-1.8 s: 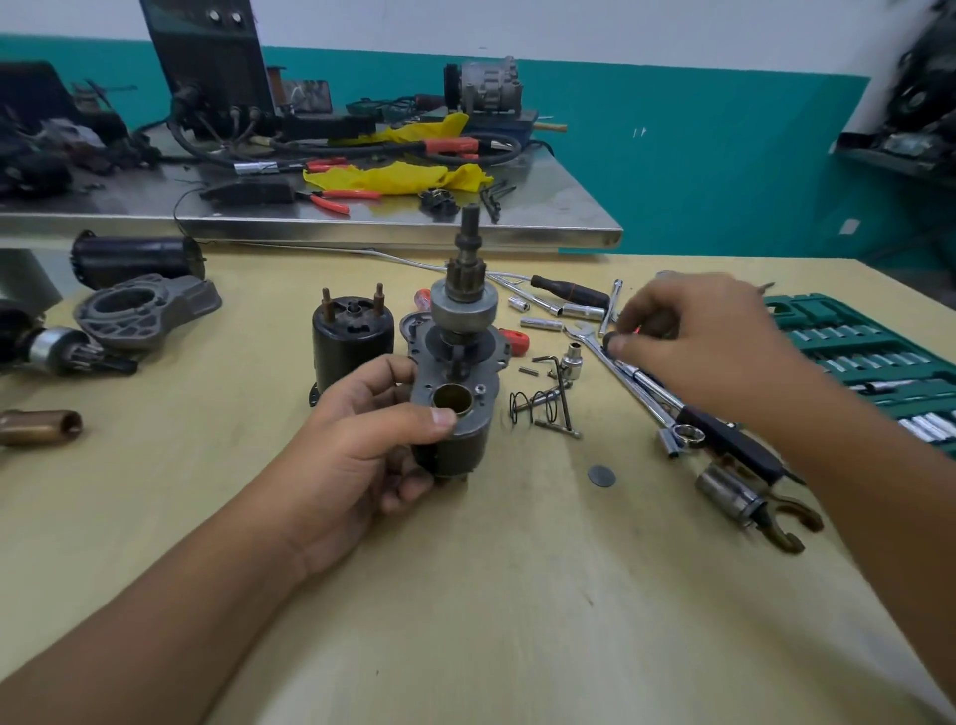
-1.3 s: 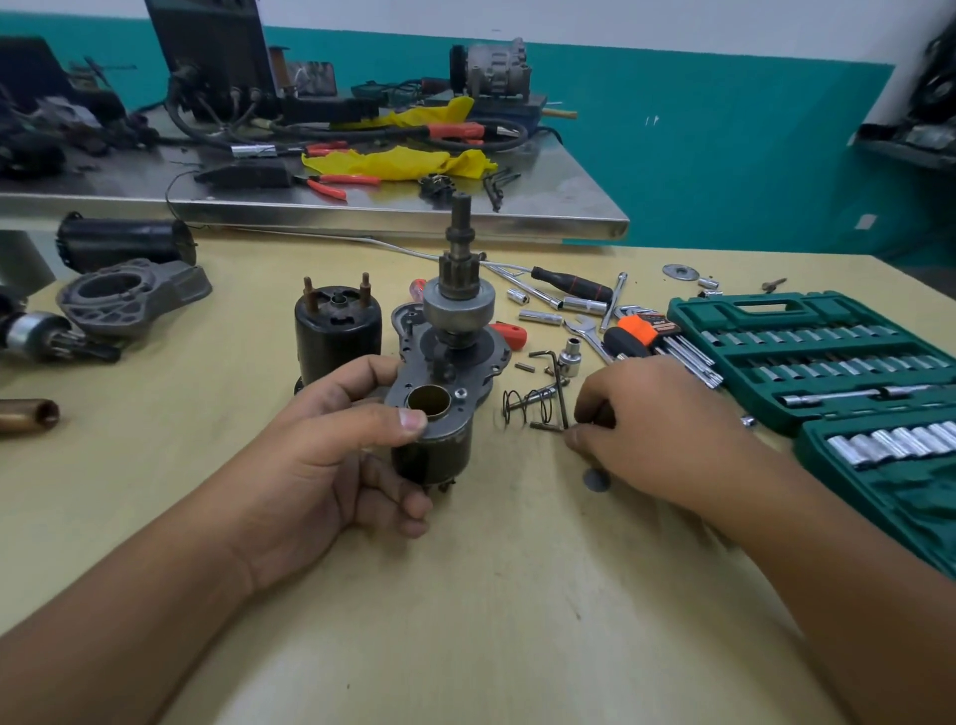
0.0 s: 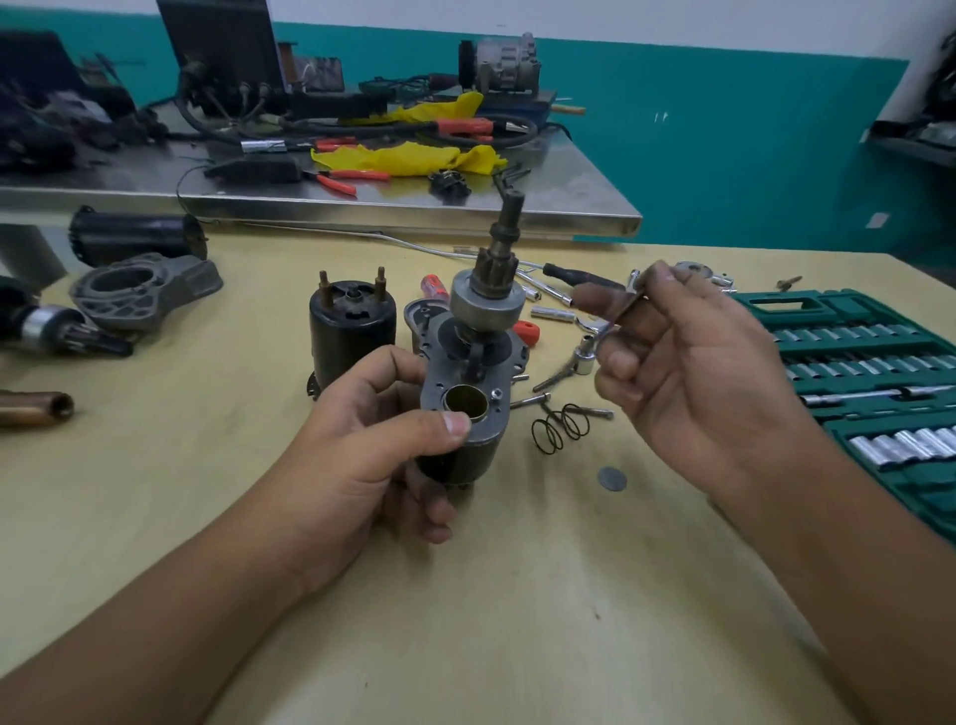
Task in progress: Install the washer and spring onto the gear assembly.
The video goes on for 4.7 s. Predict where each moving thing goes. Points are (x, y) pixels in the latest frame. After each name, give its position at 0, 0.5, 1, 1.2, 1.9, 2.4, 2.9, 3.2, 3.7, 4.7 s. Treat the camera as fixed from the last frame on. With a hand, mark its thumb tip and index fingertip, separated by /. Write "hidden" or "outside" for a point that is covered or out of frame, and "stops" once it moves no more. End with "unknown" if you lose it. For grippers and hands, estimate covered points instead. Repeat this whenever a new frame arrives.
starter gear assembly with shaft: (476, 356) (489, 359) (481, 357) (485, 360) (478, 359) (474, 360) (473, 369) (466, 373) (459, 366) (473, 344)
black L-shaped hex key: (586, 348) hidden hidden hidden hidden hidden hidden hidden hidden (583, 383)
left hand: (474, 440)/(455, 405) (478, 440)/(467, 408) (468, 439)/(460, 404) (464, 433)/(464, 399) (461, 434)/(462, 403) (460, 417)/(468, 385) (475, 431)/(457, 398) (475, 432)/(450, 406) (462, 428)/(435, 406) (493, 410)/(459, 394)
right hand: (646, 271)/(645, 287) (504, 400)/(508, 398) (506, 390)/(501, 392) (506, 393)/(502, 391) (498, 393)/(480, 384) (530, 391)/(490, 394) (500, 394)/(505, 401) (559, 406)/(512, 403) (542, 365)/(566, 395) (540, 376)/(492, 354)

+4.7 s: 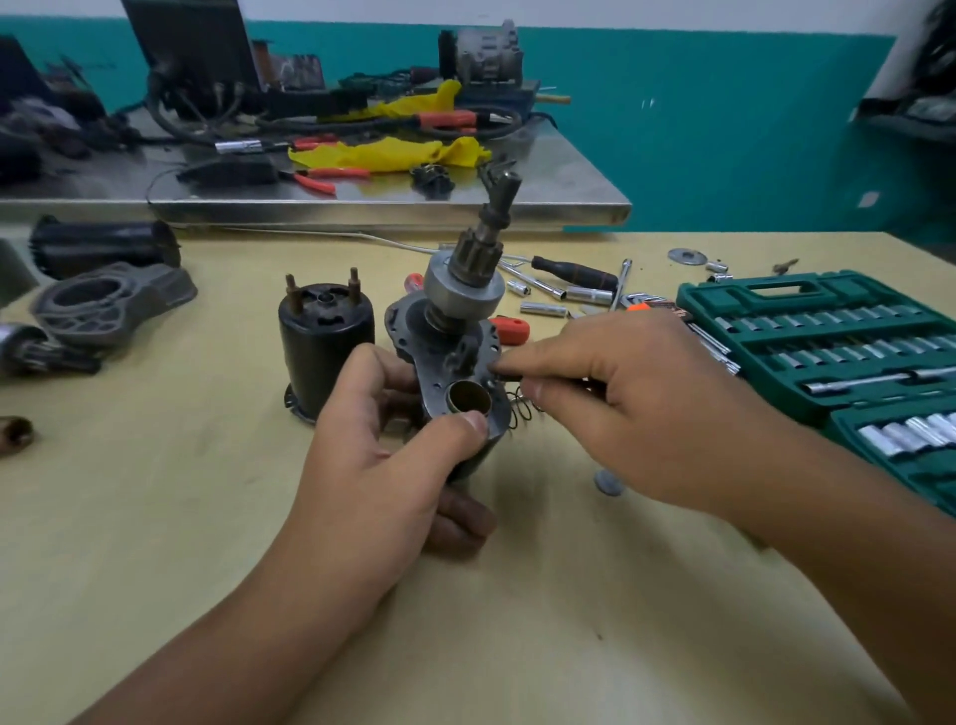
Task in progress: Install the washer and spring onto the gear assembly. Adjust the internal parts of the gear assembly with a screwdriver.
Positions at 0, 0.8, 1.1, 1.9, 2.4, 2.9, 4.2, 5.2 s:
starter gear assembly with shaft: (454, 347) (449, 347) (451, 352) (377, 318) (443, 315) stops
black L-shaped hex key: (575, 383) (545, 459) (586, 471) stops
red-handled screwdriver: (508, 329) (508, 329) (508, 329) (513, 215) (564, 158) (547, 208) (543, 209) (531, 200)
small silver screw: hidden (484, 381) (475, 388) (413, 358) (476, 338) (474, 344) (475, 344) (483, 345)
left hand: (478, 417)/(441, 402) (465, 416)/(432, 401) (451, 439)/(447, 394) (396, 403)/(369, 386) (467, 373)/(441, 368) (467, 373)/(438, 369) (471, 373)/(444, 366) (474, 374)/(447, 364)
right hand: (528, 378)/(475, 356) (545, 439)/(521, 437) (618, 280)/(623, 289) (516, 220)/(531, 207) (558, 180)/(574, 161) (546, 186)/(558, 198) (538, 185)/(556, 191) (568, 141)/(536, 80)

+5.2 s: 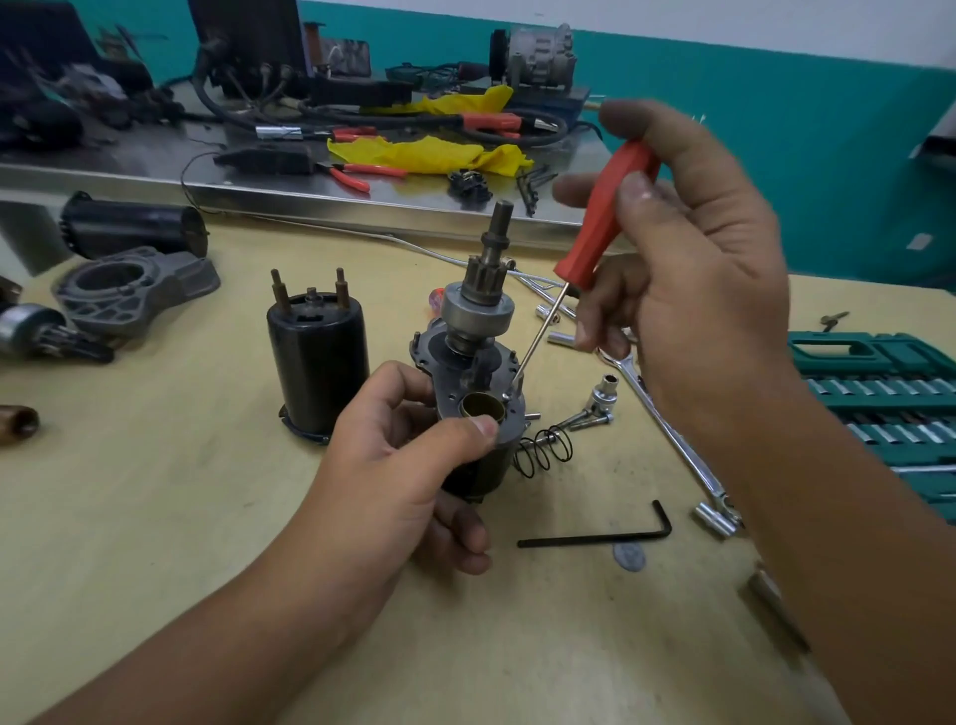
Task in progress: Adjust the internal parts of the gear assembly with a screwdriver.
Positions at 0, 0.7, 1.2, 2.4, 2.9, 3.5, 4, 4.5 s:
red-handled screwdriver: (584, 260) (580, 258) (583, 260) (596, 269) (583, 268) (582, 271) (576, 274) (570, 274)
left hand: (496, 432)/(467, 414) (497, 434)/(465, 416) (496, 430)/(464, 415) (498, 432)/(465, 416) (494, 431)/(462, 418) (515, 442)/(465, 419) (493, 432)/(462, 421) (497, 431)/(465, 418)
right hand: (629, 189)/(602, 120) (598, 143)/(613, 135) (585, 142)/(591, 139) (599, 168)/(594, 112) (613, 155)/(579, 146) (596, 153)/(565, 110) (597, 169)/(575, 121) (616, 159)/(571, 121)

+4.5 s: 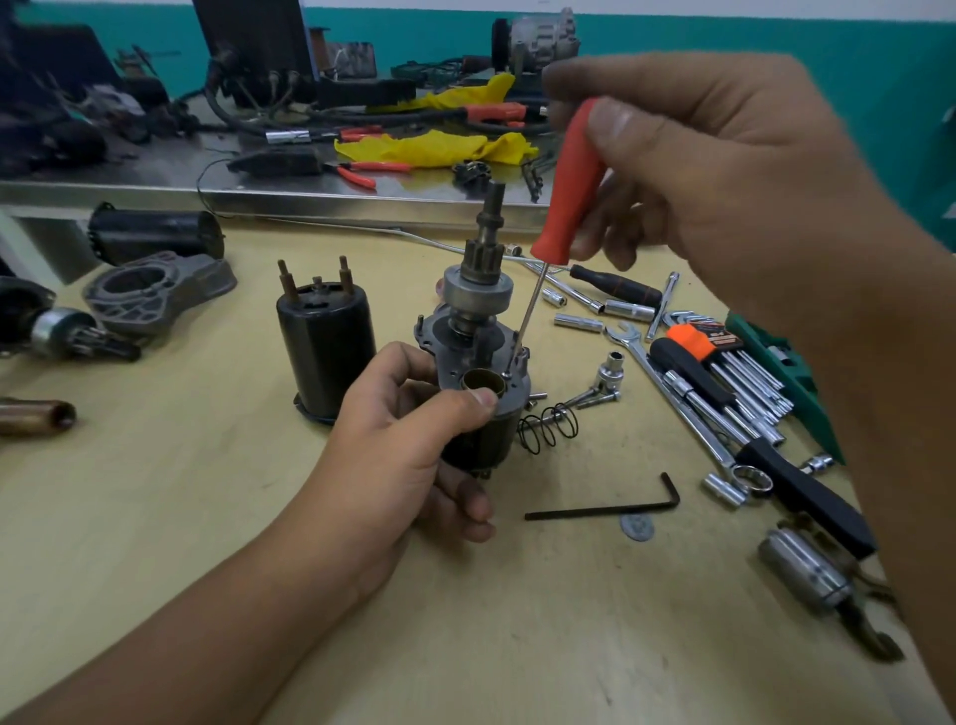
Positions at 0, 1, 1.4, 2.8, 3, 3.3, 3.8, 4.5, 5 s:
starter gear assembly with shaft: (475, 345) (407, 349) (398, 346) (419, 344) (415, 342) (385, 323) (374, 324) (401, 327) (393, 331)
red-handled screwdriver: (556, 239) (655, 403) hidden (590, 425) stops
black coil spring: (547, 428) (547, 428) (546, 433) (534, 329) stops
gray cast metal housing cover: hidden (481, 368) (481, 368) (481, 368) (481, 368) (451, 343) (432, 326) stops
small silver screw: (506, 375) (433, 376) (424, 373) (444, 375) (441, 372) (416, 352) (406, 350) (432, 356) hidden
small silver screw: hidden hidden hidden hidden hidden (532, 398) (530, 401) (459, 374) (391, 347)
left hand: (498, 404)/(468, 394) (423, 414)/(389, 399) (404, 402)/(407, 394) (418, 403)/(412, 377) (420, 406)/(412, 385) (385, 384)/(383, 371) (379, 378)/(372, 368) (407, 375)/(404, 366) (419, 375)/(413, 359)
right hand: (600, 125)/(555, 92) (664, 330)/(668, 341) (506, 454)/(514, 412) (604, 358)/(600, 339) (508, 397)/(512, 356) (472, 352)/(467, 337) (512, 377)/(531, 358) (507, 325)/(503, 340) (395, 346)/(380, 336)

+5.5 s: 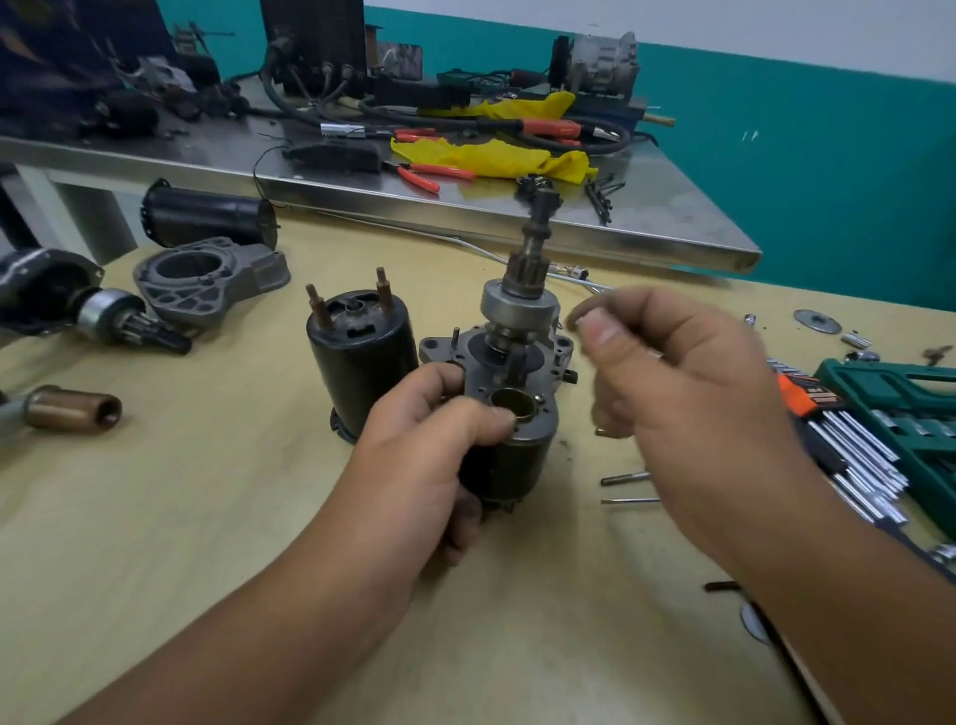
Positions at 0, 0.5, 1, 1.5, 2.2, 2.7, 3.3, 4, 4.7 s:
starter gear assembly with shaft: (514, 362) (601, 389) (531, 459) (540, 482) (550, 482) (555, 485) (548, 488) (551, 483) (553, 477)
small silver screw: hidden hidden hidden (629, 496) hidden hidden hidden hidden (724, 438)
left hand: (499, 430)/(502, 403) (640, 541)/(633, 471) (603, 520)/(553, 376) (602, 571)/(582, 405) (638, 573)/(573, 390) (642, 575)/(579, 387) (640, 574)/(577, 394) (610, 549)/(576, 396) (646, 571)/(562, 389)
right hand: (579, 321)/(563, 331) (660, 363)/(627, 385) (638, 404)/(625, 411) (633, 497)/(619, 496) (641, 506)/(622, 504) (644, 494)/(640, 509) (631, 508)/(630, 505) (614, 502)/(628, 524) (727, 422)/(703, 428)

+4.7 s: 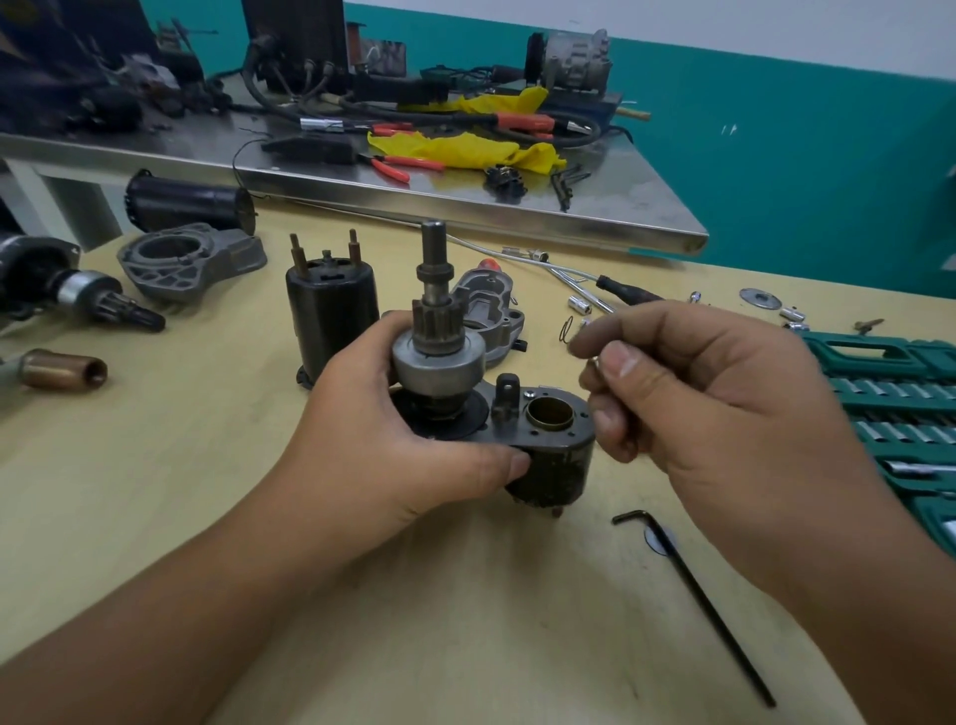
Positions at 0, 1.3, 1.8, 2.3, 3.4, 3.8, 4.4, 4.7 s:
right hand: (606, 355)/(575, 354) (527, 422)/(536, 428) (549, 443)/(542, 446) (539, 437)/(517, 437) (546, 431)/(543, 440) (538, 422)/(539, 426) (551, 430)/(555, 424) (548, 447)/(549, 413)

